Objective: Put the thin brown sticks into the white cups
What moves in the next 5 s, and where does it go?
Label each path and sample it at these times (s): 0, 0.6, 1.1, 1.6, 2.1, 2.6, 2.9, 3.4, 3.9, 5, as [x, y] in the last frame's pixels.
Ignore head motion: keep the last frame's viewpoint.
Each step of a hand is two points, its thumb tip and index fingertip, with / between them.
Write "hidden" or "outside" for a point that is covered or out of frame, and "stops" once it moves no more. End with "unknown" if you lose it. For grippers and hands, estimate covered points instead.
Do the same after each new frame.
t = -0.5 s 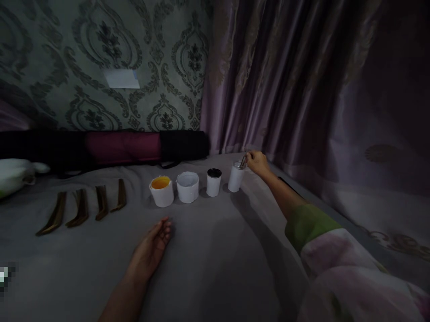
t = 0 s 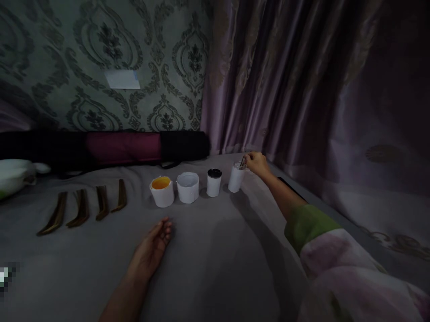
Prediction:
right hand: [247, 156]/[243, 160] [247, 155]/[244, 160] [249, 154]/[246, 157] [254, 150]/[250, 154] [255, 151]/[250, 157] [249, 162]/[243, 167] [238, 174]/[234, 180] [215, 192]/[211, 199] [204, 200]/[201, 207] [202, 203]/[200, 209]

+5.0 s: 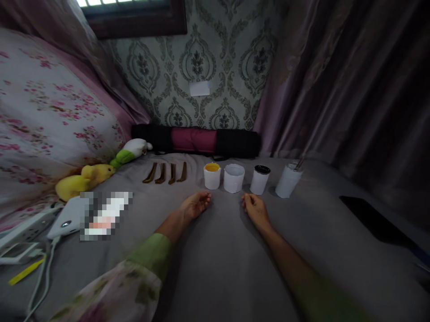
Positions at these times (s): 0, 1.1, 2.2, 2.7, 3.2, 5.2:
left hand: [209, 194]/[209, 193] [186, 177]/[186, 178] [185, 177]/[184, 178] [184, 180]/[185, 178] unknown

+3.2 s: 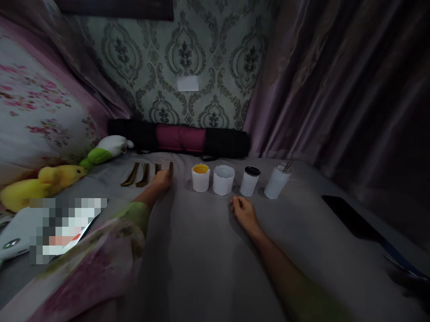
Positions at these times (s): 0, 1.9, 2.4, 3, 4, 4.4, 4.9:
thin brown stick: hidden [175, 171] [178, 176] [184, 183] [186, 187] [184, 178] [199, 174]

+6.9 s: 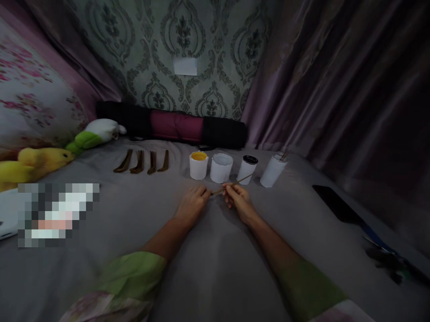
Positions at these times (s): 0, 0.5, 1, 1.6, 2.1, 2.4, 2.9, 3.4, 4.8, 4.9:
left hand: [207, 198]/[211, 194] [206, 198]/[212, 193] [207, 194]/[211, 192] [214, 194]/[214, 194] [216, 198]/[218, 196] [216, 201]/[220, 197] [216, 202]/[220, 198] [215, 201]/[219, 197] stops
right hand: [227, 186]/[223, 186] [229, 186]/[224, 187] [231, 184]/[227, 186] [235, 184]/[231, 186] [235, 185]/[231, 187] [234, 186]/[229, 187] [234, 186]/[229, 188] [240, 182]/[234, 186] [260, 177]/[254, 179] [259, 177]/[254, 179]

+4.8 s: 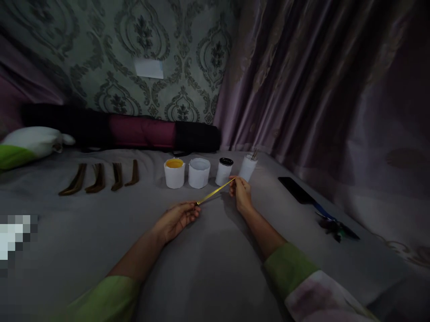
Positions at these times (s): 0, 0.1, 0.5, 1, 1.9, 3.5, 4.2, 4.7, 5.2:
thin brown stick: [216, 191] [216, 191] [217, 192] [217, 194] [270, 155] [259, 153] [255, 156] stops
right hand: [236, 176]/[231, 179] [235, 177]/[231, 179] [235, 177]/[231, 179] [239, 176]/[235, 180] [297, 136]/[290, 141] [270, 138]/[265, 143] [262, 146]/[258, 150] [262, 147]/[258, 152] [259, 150]/[257, 154]

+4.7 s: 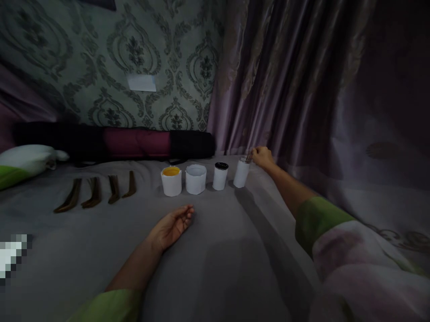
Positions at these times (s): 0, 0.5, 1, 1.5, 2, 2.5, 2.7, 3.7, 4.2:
right hand: [254, 150]/[251, 155] [252, 153]/[250, 156] [253, 151]/[251, 156] [257, 149]/[255, 152] [261, 151]/[260, 155] [261, 171]/[258, 172] [256, 176]/[254, 178] [216, 190]/[212, 194] [210, 191]/[207, 197]

